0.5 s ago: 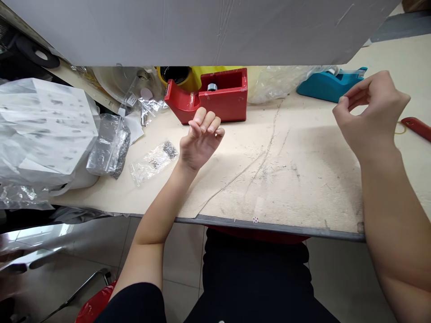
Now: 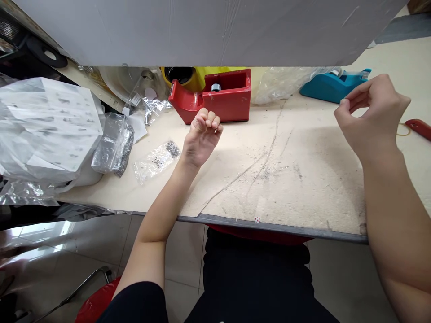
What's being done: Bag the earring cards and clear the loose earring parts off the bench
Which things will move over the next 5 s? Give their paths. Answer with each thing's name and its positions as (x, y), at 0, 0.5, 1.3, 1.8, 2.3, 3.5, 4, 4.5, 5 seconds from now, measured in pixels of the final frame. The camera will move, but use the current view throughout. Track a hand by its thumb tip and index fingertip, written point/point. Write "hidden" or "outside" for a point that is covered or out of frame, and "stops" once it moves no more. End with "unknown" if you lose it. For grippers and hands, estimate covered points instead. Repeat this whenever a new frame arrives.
left hand: (209, 102)/(203, 122) (198, 98)/(197, 112) (202, 101)/(200, 106) (201, 99)/(200, 112) (209, 103)/(204, 111) (224, 120)/(219, 118) (204, 103)/(203, 113) (143, 80)/(144, 89) (238, 136)/(234, 138)
right hand: (340, 105)/(351, 102) (340, 106)/(352, 102) (339, 107)/(352, 102) (339, 107)/(353, 101) (340, 106)/(351, 102) (346, 102)/(357, 100) (343, 106)/(357, 101) (361, 97)/(368, 92) (322, 120)/(333, 131)

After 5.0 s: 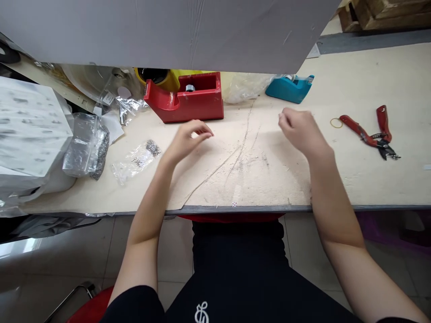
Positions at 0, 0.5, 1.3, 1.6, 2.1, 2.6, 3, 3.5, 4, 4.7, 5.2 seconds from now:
left hand: (213, 134)/(210, 136) (225, 142)/(227, 145) (217, 134)/(221, 134) (215, 132)/(219, 133) (122, 139)/(131, 133) (197, 176)/(204, 164) (251, 175)/(255, 157) (262, 183)/(269, 163) (220, 170)/(221, 149) (186, 152)/(183, 135) (163, 171)/(162, 156)
right hand: (281, 118)/(287, 127) (259, 156)/(255, 157) (274, 127)/(270, 137) (270, 106)/(263, 107) (156, 122)/(146, 126) (107, 110)/(124, 132) (283, 59)/(255, 96) (311, 142)/(292, 144) (253, 174)/(244, 156) (247, 129)/(244, 115) (204, 113)/(206, 79)

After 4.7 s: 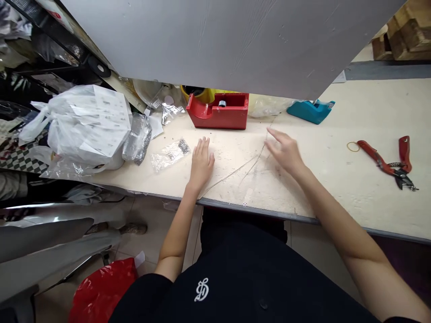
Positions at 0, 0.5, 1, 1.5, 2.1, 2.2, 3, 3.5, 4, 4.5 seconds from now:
red tape dispenser: (218, 113) (215, 112) (210, 109) stops
left hand: (210, 153)/(209, 139) (191, 166)/(191, 154) (253, 182)/(261, 167) (238, 182)/(248, 166) (229, 178)/(237, 161) (238, 192)/(249, 176) (221, 174)/(227, 158) (213, 155)/(217, 138) (230, 166)/(236, 152) (250, 145)/(261, 129)
right hand: (265, 141)/(264, 129) (229, 122)/(236, 95) (243, 123)/(242, 105) (296, 152)/(289, 141) (299, 177)/(291, 168) (299, 178)/(291, 168) (300, 184)/(292, 174) (309, 184)/(303, 171) (285, 174)/(284, 157) (244, 168)/(240, 156)

